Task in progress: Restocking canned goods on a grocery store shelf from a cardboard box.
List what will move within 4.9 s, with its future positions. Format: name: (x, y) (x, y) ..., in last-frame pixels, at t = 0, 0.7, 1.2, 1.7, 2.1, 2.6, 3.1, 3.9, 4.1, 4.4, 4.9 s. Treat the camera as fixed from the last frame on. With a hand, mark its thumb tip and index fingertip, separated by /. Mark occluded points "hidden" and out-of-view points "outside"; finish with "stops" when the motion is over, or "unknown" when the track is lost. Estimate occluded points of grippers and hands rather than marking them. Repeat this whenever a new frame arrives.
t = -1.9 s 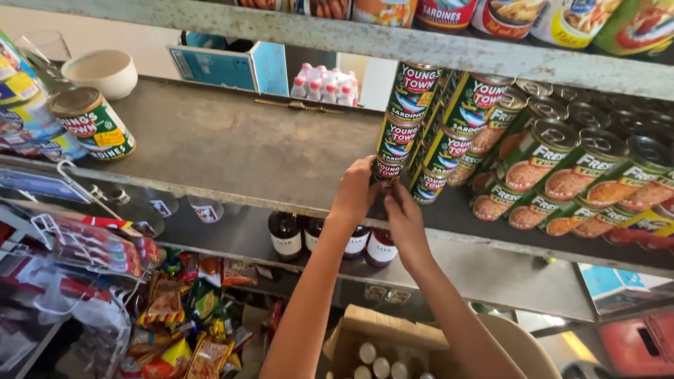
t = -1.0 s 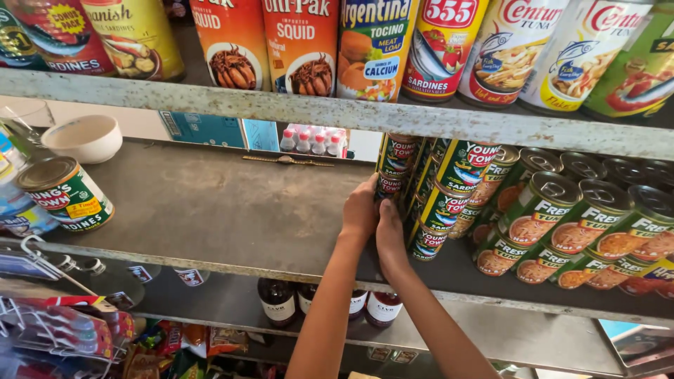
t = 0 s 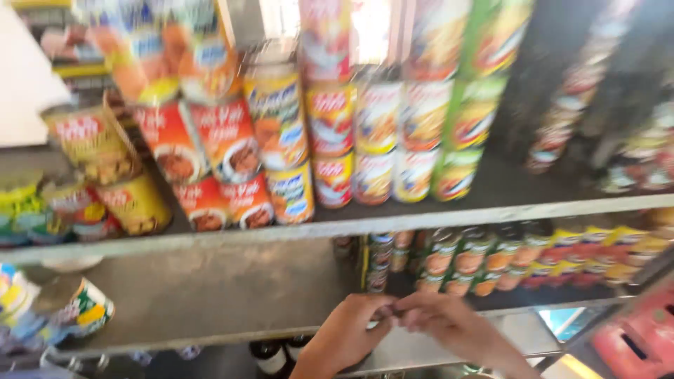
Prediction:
green Young's Town sardine can: hidden hidden outside (632, 119) (464, 266) (348, 303) (355, 298) stops
green Young's Town sardine can: hidden hidden hidden outside hidden hidden hidden (522, 30) (540, 21) outside (441, 269)
left hand: (387, 324)/(396, 305) (575, 108)/(557, 60) (577, 71)/(549, 25) (652, 154)/(611, 102) (490, 300)/(457, 256) (360, 316)/(341, 284) (371, 341)/(340, 301) (557, 110)/(542, 42) (560, 110)/(529, 51) (604, 132)/(600, 73) (464, 304)/(435, 257)
right hand: (418, 321)/(401, 306) (593, 4)/outside outside (672, 125)/outside (493, 295)/(481, 236) (364, 309)/(361, 284) (392, 312)/(390, 288) (523, 34)/(513, 22) (532, 31)/(536, 21) (670, 55)/outside (463, 282)/(467, 257)

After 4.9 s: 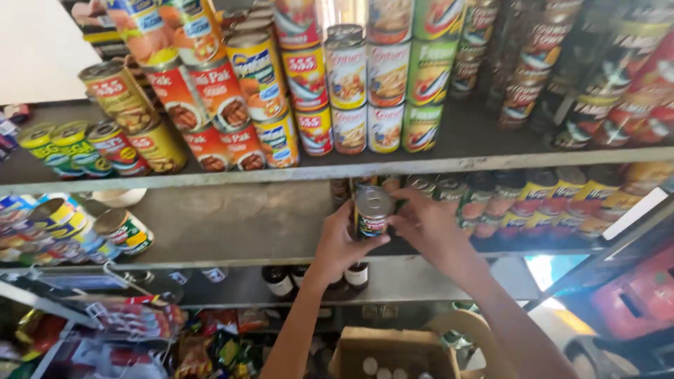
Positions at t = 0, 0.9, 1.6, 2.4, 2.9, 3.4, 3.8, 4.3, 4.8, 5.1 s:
green Young's Town sardine can: (372, 213) (332, 219) (332, 219) (332, 219) (332, 219) (332, 219) (332, 219) (331, 223) (338, 230) (340, 213)
green Young's Town sardine can: hidden hidden (460, 57) (509, 88) (391, 199) (329, 200) (326, 197) (326, 196) (335, 201) (339, 186)
left hand: (387, 237)/(372, 205) (329, 257)/(307, 226) (514, 67)/(487, 58) (537, 109)/(486, 77) (404, 226)/(388, 189) (331, 227)/(322, 203) (330, 221)/(320, 205) (336, 237)/(316, 207) (340, 262)/(329, 247) (341, 243)/(333, 231)
right hand: (388, 222)/(396, 205) (347, 235)/(356, 225) (462, 72)/(463, 58) (500, 90)/(506, 78) (401, 233)/(403, 177) (328, 209)/(340, 187) (327, 206)/(338, 184) (331, 230)/(333, 207) (353, 259)/(348, 247) (355, 246)/(351, 232)

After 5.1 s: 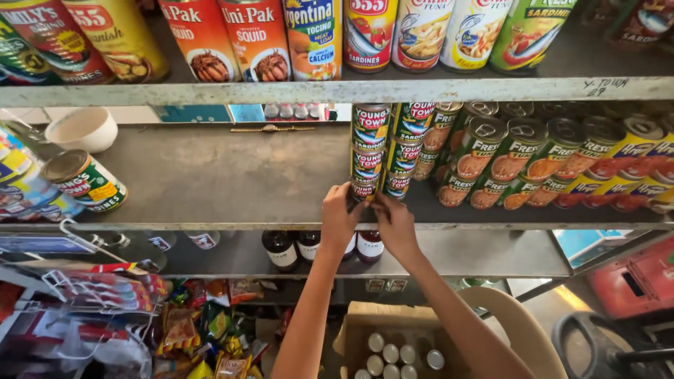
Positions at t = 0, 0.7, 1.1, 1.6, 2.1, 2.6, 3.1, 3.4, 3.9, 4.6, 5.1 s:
green Young's Town sardine can: (363, 189) (361, 171) (357, 170) (356, 172) (377, 152) stops
green Young's Town sardine can: (366, 164) (365, 144) (361, 143) (360, 143) (375, 132) stops
green Young's Town sardine can: outside outside outside outside outside outside outside outside hidden (399, 173) (369, 201)
left hand: (366, 202)/(357, 186) (358, 178)/(355, 166) (363, 175)/(351, 156) (361, 179)/(347, 155) (378, 228)/(375, 214) outside outside outside outside (401, 202)/(383, 163) (379, 220)/(363, 193)
right hand: (381, 209)/(377, 191) (355, 185)/(358, 183) (347, 186)/(356, 179) (346, 188)/(356, 180) (396, 234)/(391, 237) outside outside outside unknown

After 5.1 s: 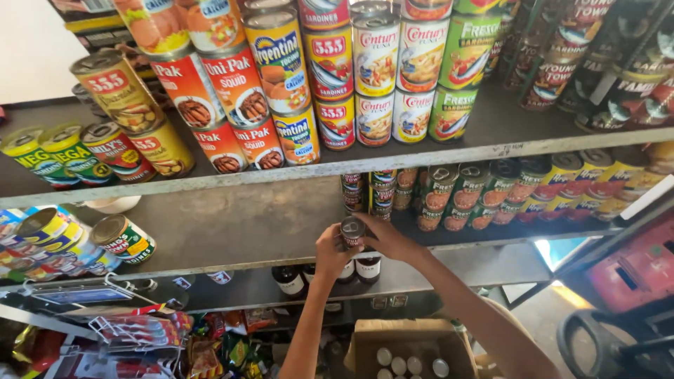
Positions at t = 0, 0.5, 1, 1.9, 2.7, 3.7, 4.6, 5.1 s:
green Young's Town sardine can: outside outside outside (551, 90) (353, 209) (349, 203) stops
green Young's Town sardine can: (535, 11) (535, 11) (535, 11) (535, 11) (535, 11) (535, 11) (516, 25) (546, 104)
left hand: (363, 244)/(349, 225) (489, 178)/(484, 147) outside (552, 121)/(540, 78) (360, 245)/(338, 210) (499, 175)/(492, 141) outside/(504, 6) (547, 136)/(520, 94)
right hand: (358, 241)/(354, 212) (495, 181)/(485, 174) outside (570, 101)/(576, 84) (351, 233)/(354, 199) (493, 157)/(484, 148) (508, 46)/(510, 22) (558, 114)/(575, 92)

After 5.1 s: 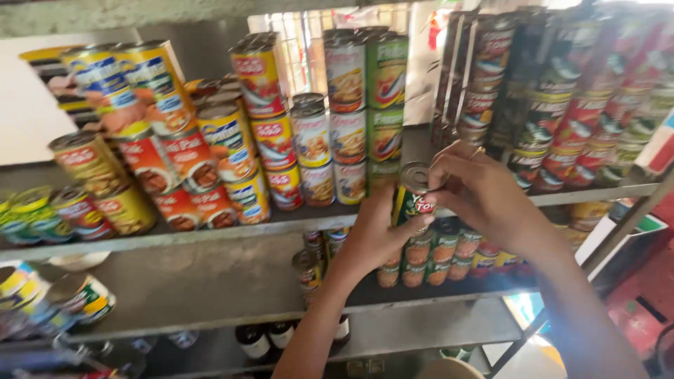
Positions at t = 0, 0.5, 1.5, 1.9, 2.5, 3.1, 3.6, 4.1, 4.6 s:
green Young's Town sardine can: (313, 292) (313, 292) (307, 285) (309, 279) (314, 264) (312, 266) (314, 271) stops
green Young's Town sardine can: (306, 268) (307, 268) (307, 266) (307, 260) (310, 245) stops
green Young's Town sardine can: (415, 195) (302, 260) (304, 240) (304, 236) (307, 226) (306, 229) stops
green Young's Town sardine can: (493, 47) hidden hidden hidden hidden hidden hidden (490, 41) (480, 31)
left hand: (429, 215)/(412, 184) (306, 281)/(284, 250) (312, 295)/(299, 276) (310, 290)/(299, 271) (312, 273)/(298, 254) (316, 274)/(299, 258) (355, 292)/(342, 288) (468, 80)/(471, 66) (490, 66)/(475, 38)
right hand: (427, 201)/(435, 186) (302, 275)/(313, 239) (311, 293)/(315, 278) (313, 292)/(316, 279) (323, 289)/(320, 265) (333, 275)/(342, 256) (358, 300)/(363, 298) (521, 58)/(528, 3) (509, 60)/(505, 20)

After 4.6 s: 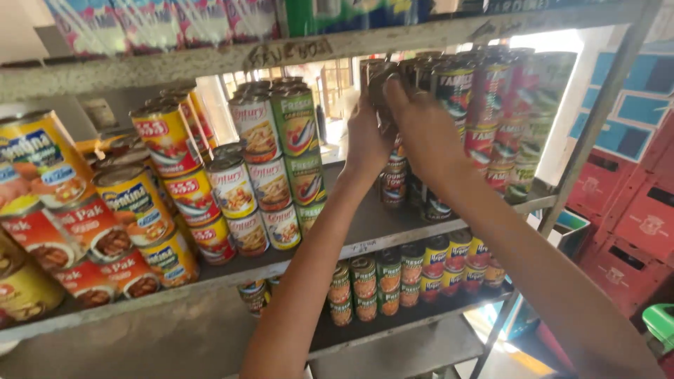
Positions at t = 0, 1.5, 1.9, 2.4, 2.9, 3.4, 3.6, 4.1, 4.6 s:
green Young's Town sardine can: (385, 95) (231, 365) stops
green Young's Town sardine can: (396, 153) (396, 153) (396, 153) (386, 156) (352, 279) (225, 362) (196, 358) (219, 343) (221, 344)
left hand: (397, 125)/(380, 102) (241, 377)/outside (355, 254)/(347, 257) (384, 183)/(362, 149) (349, 317)/(332, 259) outside/(199, 358) (204, 374)/(181, 348) (220, 361)/(203, 330) (226, 377)/(204, 351)
right hand: (409, 124)/(396, 92) (266, 373)/(268, 369) (390, 194)/(388, 186) (387, 169)/(389, 150) (349, 321)/(339, 259) outside/(239, 343) (255, 348)/(248, 331) (235, 362)/(233, 331) (239, 376)/(235, 349)

